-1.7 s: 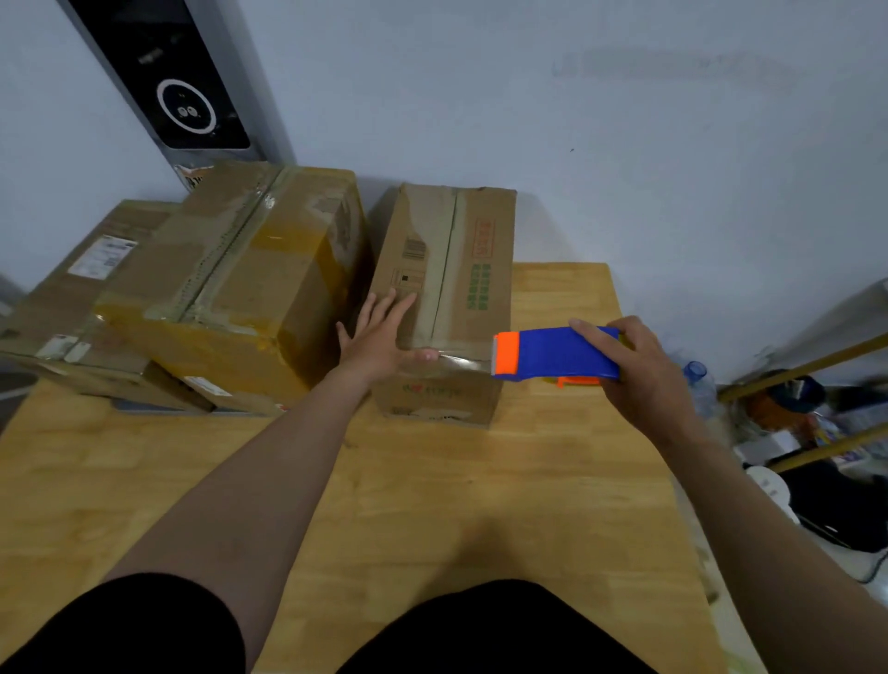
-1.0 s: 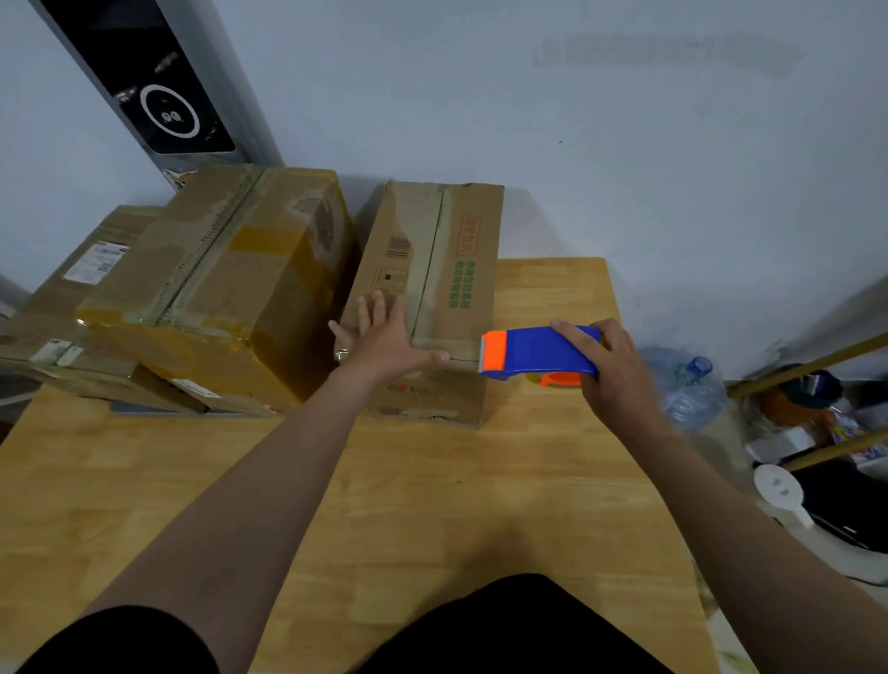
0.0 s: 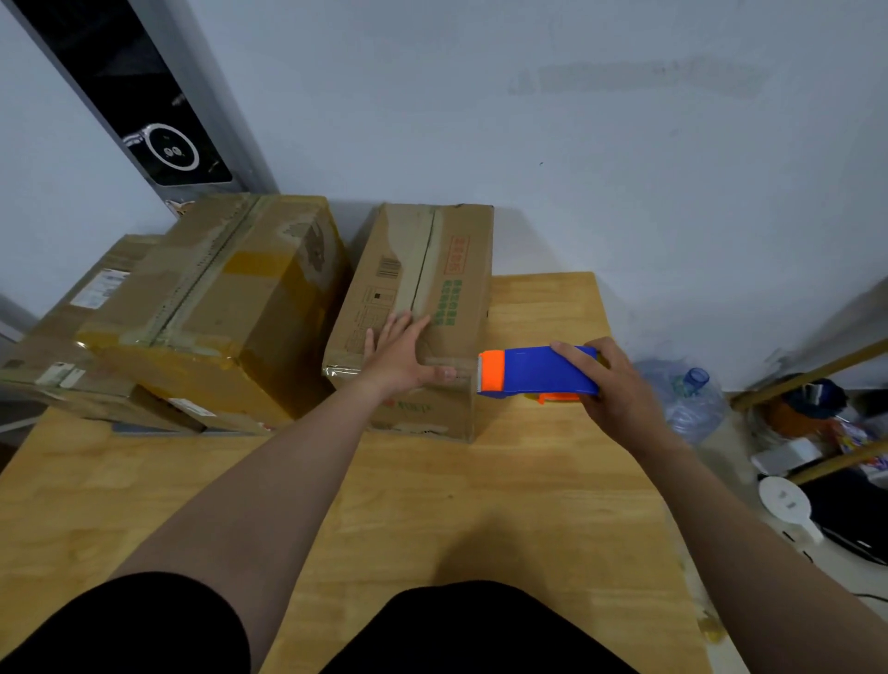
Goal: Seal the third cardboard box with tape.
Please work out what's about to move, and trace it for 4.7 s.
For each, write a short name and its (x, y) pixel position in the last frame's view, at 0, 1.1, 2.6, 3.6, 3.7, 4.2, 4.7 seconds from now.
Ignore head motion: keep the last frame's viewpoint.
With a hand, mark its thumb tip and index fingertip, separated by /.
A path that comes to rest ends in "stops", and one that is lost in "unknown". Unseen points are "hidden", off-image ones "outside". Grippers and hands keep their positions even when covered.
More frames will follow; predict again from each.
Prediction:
narrow cardboard box with green and red print: (422, 314) (423, 307) (383, 364) (343, 422) (342, 422) (355, 419) (367, 408)
blue and orange tape dispenser: (541, 372) (559, 427) (500, 493) stops
left hand: (457, 371)/(426, 313) (458, 369)/(429, 314) (333, 402)/(292, 380) (313, 515)/(315, 461) (318, 522)/(314, 464) (320, 481)/(281, 439) (308, 452)/(287, 436)
right hand: (575, 386)/(554, 339) (593, 417)/(561, 387) (437, 394)/(470, 368) (340, 548)/(399, 475) (345, 553)/(410, 479) (369, 493)/(436, 465) (415, 468)/(469, 461)

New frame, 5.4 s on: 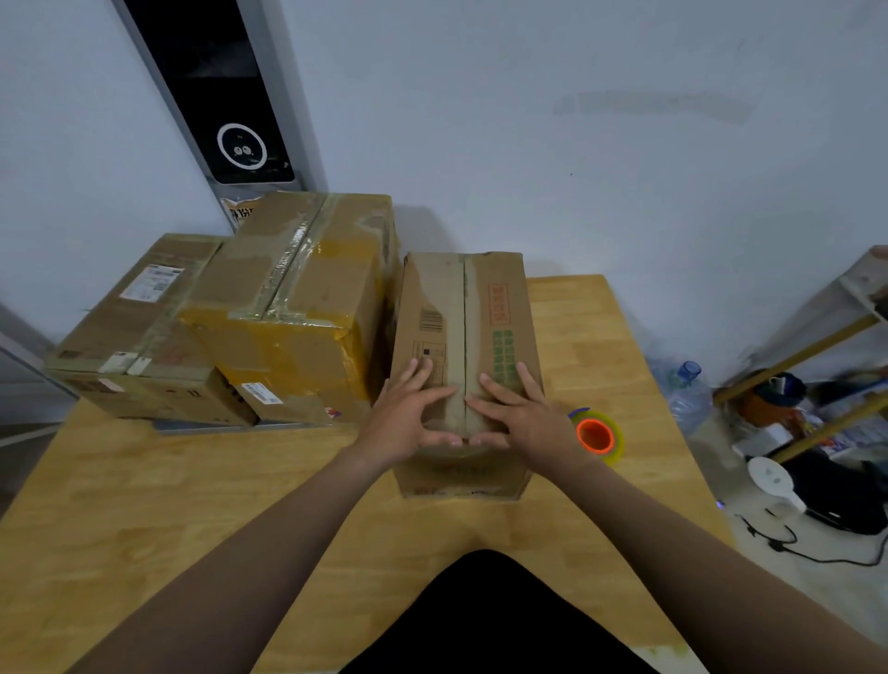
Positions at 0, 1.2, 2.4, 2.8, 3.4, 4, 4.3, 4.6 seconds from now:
narrow cardboard box with green and red print: (463, 370) (465, 371) (468, 359) (464, 364) (420, 516) (375, 572) (332, 582) (385, 602)
left hand: (462, 439)/(454, 382) (450, 436)/(461, 409) (398, 407)/(385, 392) (394, 415)/(389, 408) (439, 582)/(382, 541) outside/(304, 636) outside/(337, 633) outside/(441, 669)
right hand: (473, 434)/(466, 395) (471, 431)/(459, 408) (542, 407)/(542, 393) (535, 415)/(529, 413) (504, 624)/(482, 603) (461, 563)/(449, 522) (436, 613)/(428, 562) outside/(491, 615)

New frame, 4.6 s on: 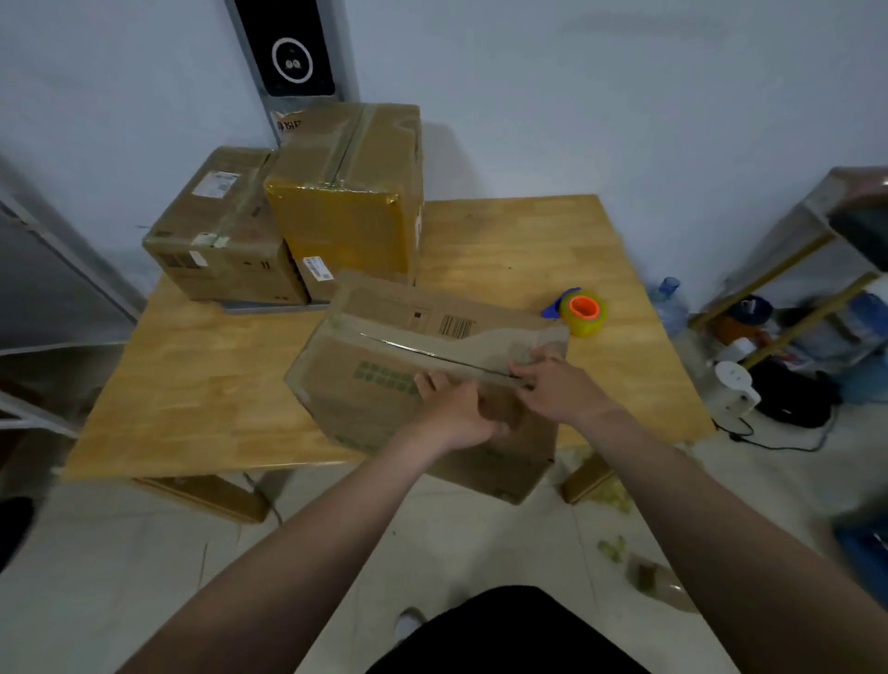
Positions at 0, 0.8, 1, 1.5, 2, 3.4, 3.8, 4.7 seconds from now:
narrow cardboard box with green and red print: (433, 378) (513, 354) (499, 346) (491, 301) (496, 222) (496, 213) stops
blue and orange tape dispenser: (577, 310) (577, 310) (577, 310) (577, 310) (577, 310) (585, 309) (612, 216) (541, 27)
left hand: (506, 425)/(477, 391) (507, 432)/(512, 388) (473, 405)/(477, 381) (462, 343)/(471, 330) (475, 248)/(483, 239) (535, 205)/(529, 198) (537, 184)/(541, 186) (482, 8)/(486, 24)
right hand: (519, 390)/(510, 366) (574, 410)/(554, 387) (554, 401)/(530, 377) (535, 348)/(519, 326) (529, 255)/(523, 237) (603, 307)/(608, 293) (635, 232)/(630, 200) (567, 50)/outside

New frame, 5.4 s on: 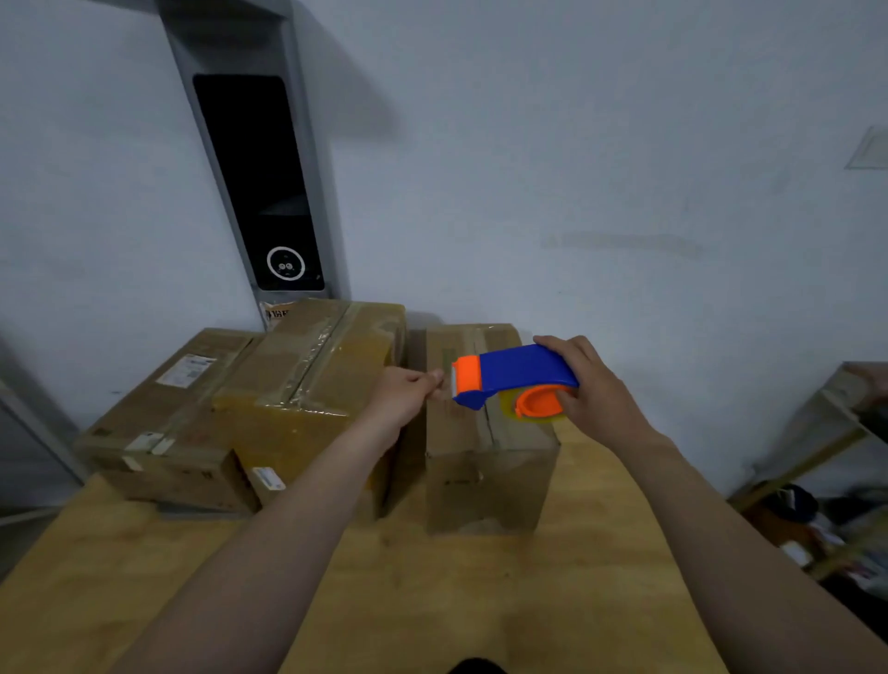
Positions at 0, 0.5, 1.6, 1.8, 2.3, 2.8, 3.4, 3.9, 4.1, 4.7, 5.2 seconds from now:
narrow cardboard box with green and red print: (486, 434) (486, 434) (486, 434) (486, 434) (486, 434) (486, 434) (486, 434) (478, 406) (479, 405) (487, 397) (488, 394)
blue and orange tape dispenser: (516, 378) (546, 419) (526, 436) (524, 437) (526, 437) (524, 438) (522, 442) (575, 434) (572, 433) (569, 439) (567, 441)
left hand: (439, 369)/(446, 389) (427, 411)/(437, 430) (418, 444)/(425, 453) (421, 446)/(419, 447) (463, 441)/(431, 427) (432, 443)/(423, 431) (471, 445)/(424, 419) (462, 441)/(430, 428) (463, 441)/(430, 429) (488, 435)/(461, 392) (510, 433)/(492, 407)
right hand: (561, 394)/(538, 340) (585, 434)/(569, 385) (552, 438)/(539, 399) (554, 432)/(540, 400) (552, 441)/(541, 401) (548, 444)/(542, 403) (551, 449)/(539, 409) (617, 439)/(592, 397) (612, 436)/(591, 397) (603, 444)/(588, 404) (599, 450)/(590, 407)

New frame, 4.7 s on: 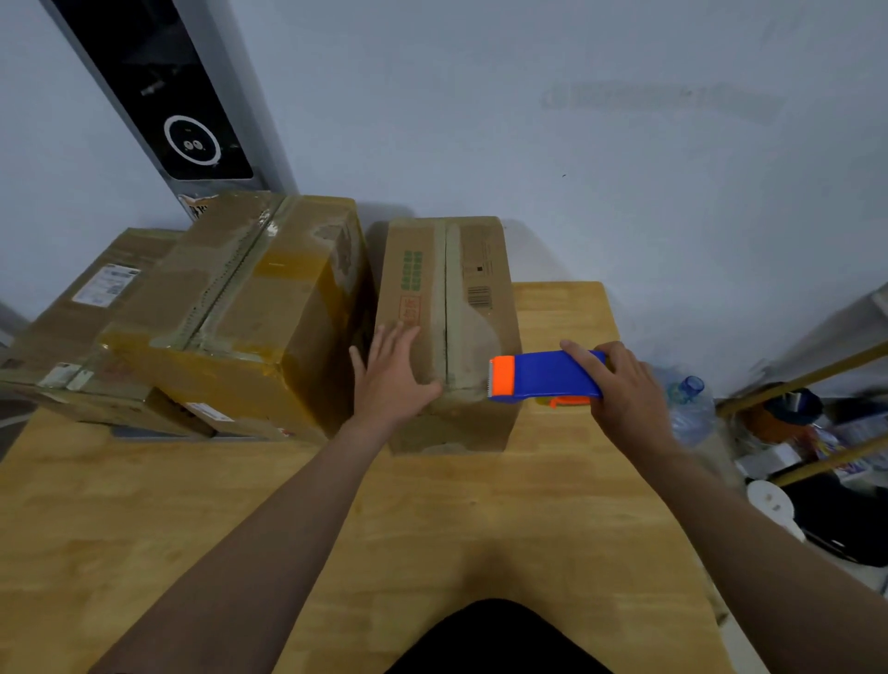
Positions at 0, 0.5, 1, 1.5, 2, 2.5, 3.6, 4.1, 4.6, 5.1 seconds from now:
blue and orange tape dispenser: (548, 377) (552, 376) (598, 373) (589, 375) (586, 376) (596, 375) (605, 471) (563, 485) (543, 483) (543, 483)
left hand: (444, 377)/(415, 323) (471, 376)/(456, 338) (470, 374)/(460, 341) (502, 387)/(470, 341) (513, 380)/(501, 338) (514, 378)/(499, 339) (514, 380)/(539, 338) (499, 376)/(513, 337) (395, 387)/(418, 363) (430, 398)/(415, 365)
right hand: (585, 390)/(573, 341) (581, 393)/(575, 343) (630, 386)/(619, 339) (603, 384)/(604, 341) (608, 389)/(604, 342) (629, 387)/(618, 340) (627, 455)/(596, 432) (595, 484)/(580, 446) (529, 386)/(511, 350) (486, 421)/(474, 363)

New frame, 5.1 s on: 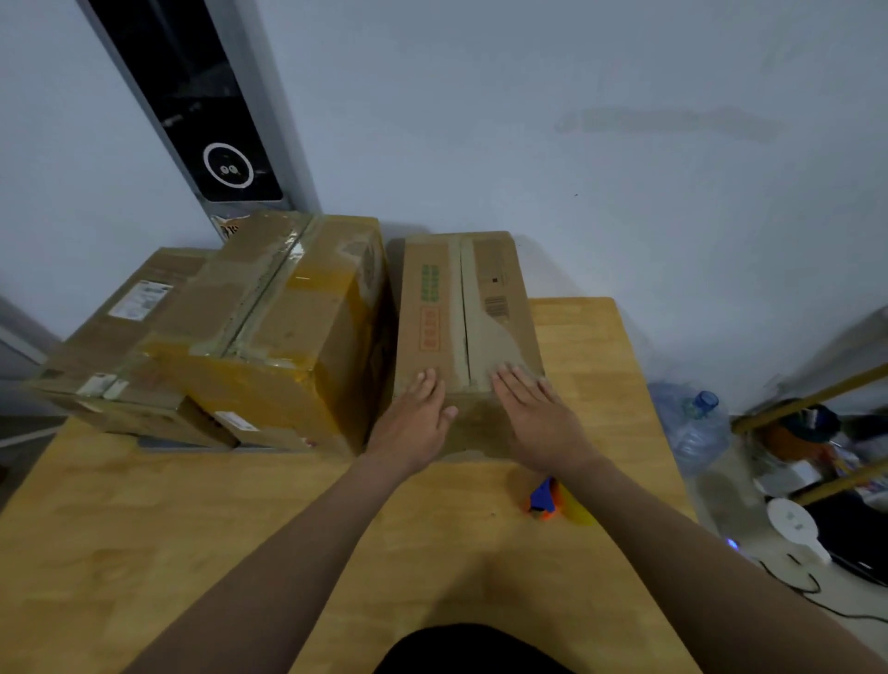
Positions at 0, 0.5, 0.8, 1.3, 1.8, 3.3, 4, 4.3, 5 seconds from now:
narrow cardboard box with green and red print: (466, 339) (464, 331) (462, 318) (462, 314) (454, 360) (437, 428) stops
left hand: (455, 404)/(439, 373) (446, 377)/(400, 354) (466, 366)/(392, 341) (449, 365)/(392, 348) (437, 416)/(392, 397) (344, 529)/(375, 481) (395, 523)/(406, 496) (381, 519)/(399, 492) (360, 516)/(364, 457)
right hand: (509, 427)/(496, 370) (495, 381)/(534, 352) (475, 360)/(532, 331) (487, 361)/(540, 329) (486, 396)/(534, 366) (477, 524)/(473, 468) (427, 519)/(417, 493) (460, 517)/(449, 489) (506, 521)/(511, 479)

